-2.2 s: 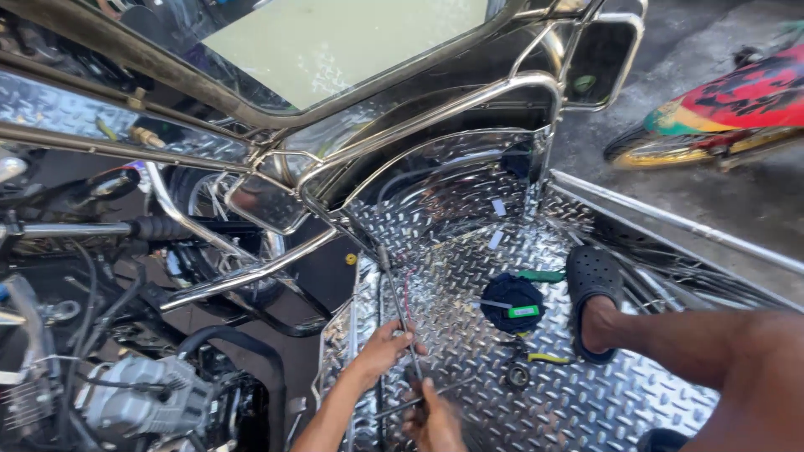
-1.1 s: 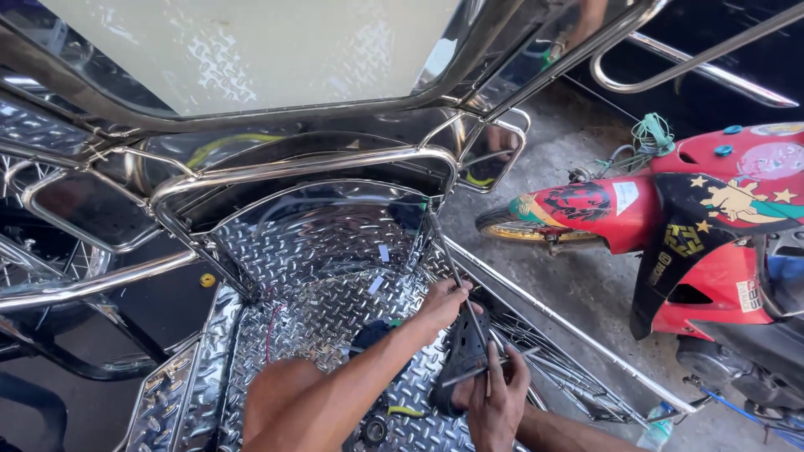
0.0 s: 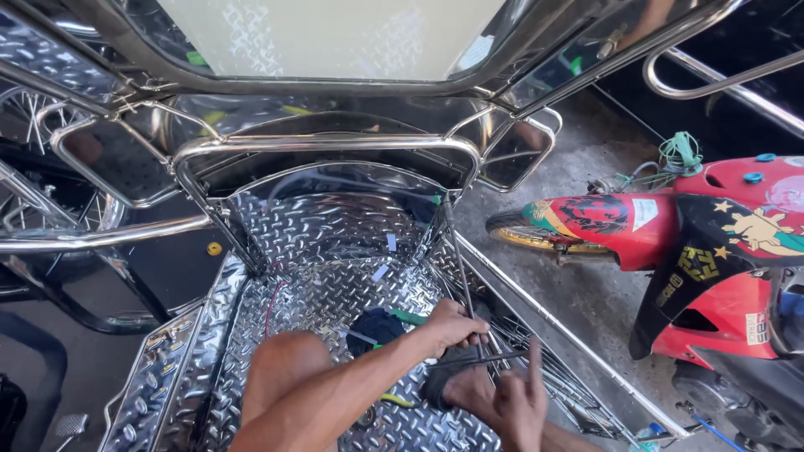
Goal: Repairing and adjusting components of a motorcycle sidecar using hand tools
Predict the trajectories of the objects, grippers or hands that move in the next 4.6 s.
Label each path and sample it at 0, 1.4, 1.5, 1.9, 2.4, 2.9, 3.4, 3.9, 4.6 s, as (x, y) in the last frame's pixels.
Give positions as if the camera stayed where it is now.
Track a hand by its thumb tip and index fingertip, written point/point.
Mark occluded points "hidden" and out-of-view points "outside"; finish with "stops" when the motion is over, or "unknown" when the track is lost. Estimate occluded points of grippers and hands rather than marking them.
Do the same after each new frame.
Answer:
T-handle socket wrench: (470, 301) (465, 297) (465, 288) (465, 294) (465, 297) (470, 287) (465, 283) (463, 287) (391, 408)
left hand: (489, 327)/(486, 329) (480, 308)/(477, 314) (482, 304)/(478, 310) (482, 316)/(484, 319) (480, 321)/(480, 322) (482, 307)/(489, 307) (487, 305)/(483, 310) (481, 305)/(479, 315) (333, 387)/(327, 391)
right hand: (499, 378)/(521, 342) (492, 379)/(518, 338) (486, 376)/(527, 336) (510, 351)/(485, 354) (475, 388)/(504, 373) (497, 352)/(484, 360) (484, 355)/(479, 364) (493, 352)/(471, 357) (406, 413)/(400, 413)

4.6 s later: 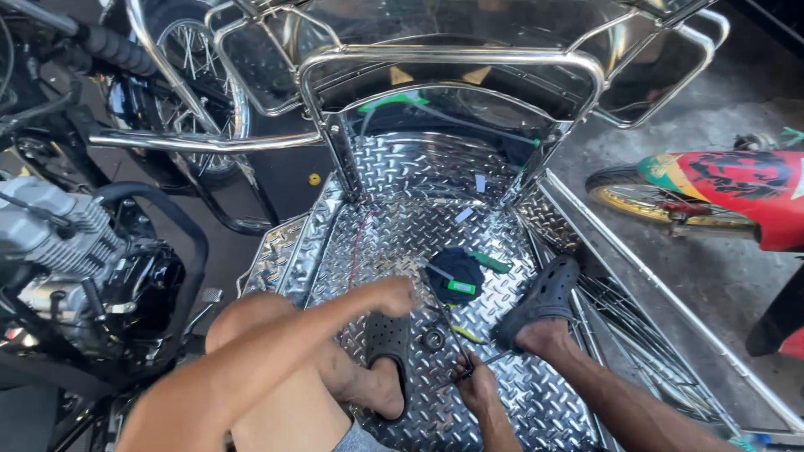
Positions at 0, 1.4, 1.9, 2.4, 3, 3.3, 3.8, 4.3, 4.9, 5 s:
T-handle socket wrench: (457, 342) (451, 327) stops
small silver bolt: hidden hidden (454, 243) (476, 228) (502, 211) stops
left hand: (408, 307)/(402, 310) (356, 205)/(358, 208) (452, 237)/(456, 229) (437, 249)/(438, 238) (429, 256)/(433, 249) stops
right hand: (470, 351)/(465, 350) (506, 213)/(501, 215) (447, 252)/(456, 245) (497, 221)/(502, 224) (502, 210)/(506, 209) (505, 210)/(500, 211) (511, 214)/(499, 214) stops

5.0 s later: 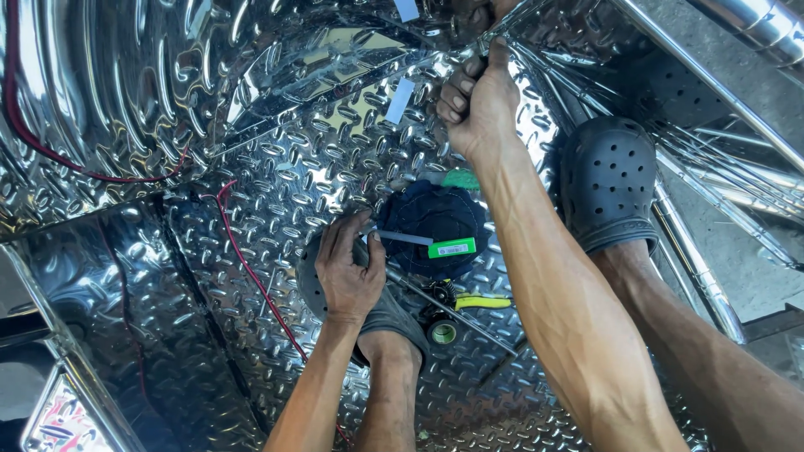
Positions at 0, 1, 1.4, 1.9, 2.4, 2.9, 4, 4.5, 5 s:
right hand: (501, 39)/(473, 71) (498, 42)/(481, 76) (489, 42)/(473, 63) (518, 43)/(453, 61) (496, 41)/(465, 62) (503, 35)/(474, 62) (493, 40)/(473, 66) (500, 46)/(468, 68) (492, 45)/(471, 66)

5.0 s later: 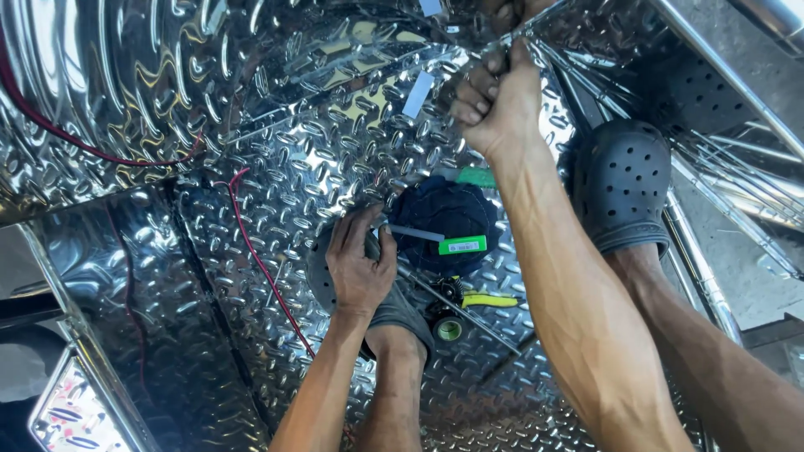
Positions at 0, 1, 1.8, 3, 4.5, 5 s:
small silver bolt: (379, 221) (249, 187) (199, 168) hidden hidden hidden
left hand: (383, 227)/(381, 207) (256, 186)/(271, 189) (214, 168)/(190, 179) (201, 173)/(195, 176) (188, 177)/(187, 182) (197, 173)/(198, 175)
right hand: (518, 43)/(497, 64) (509, 55)/(488, 73) (478, 90)/(461, 115) (476, 88)/(462, 115) (469, 99)/(457, 122) (468, 97)/(457, 122)

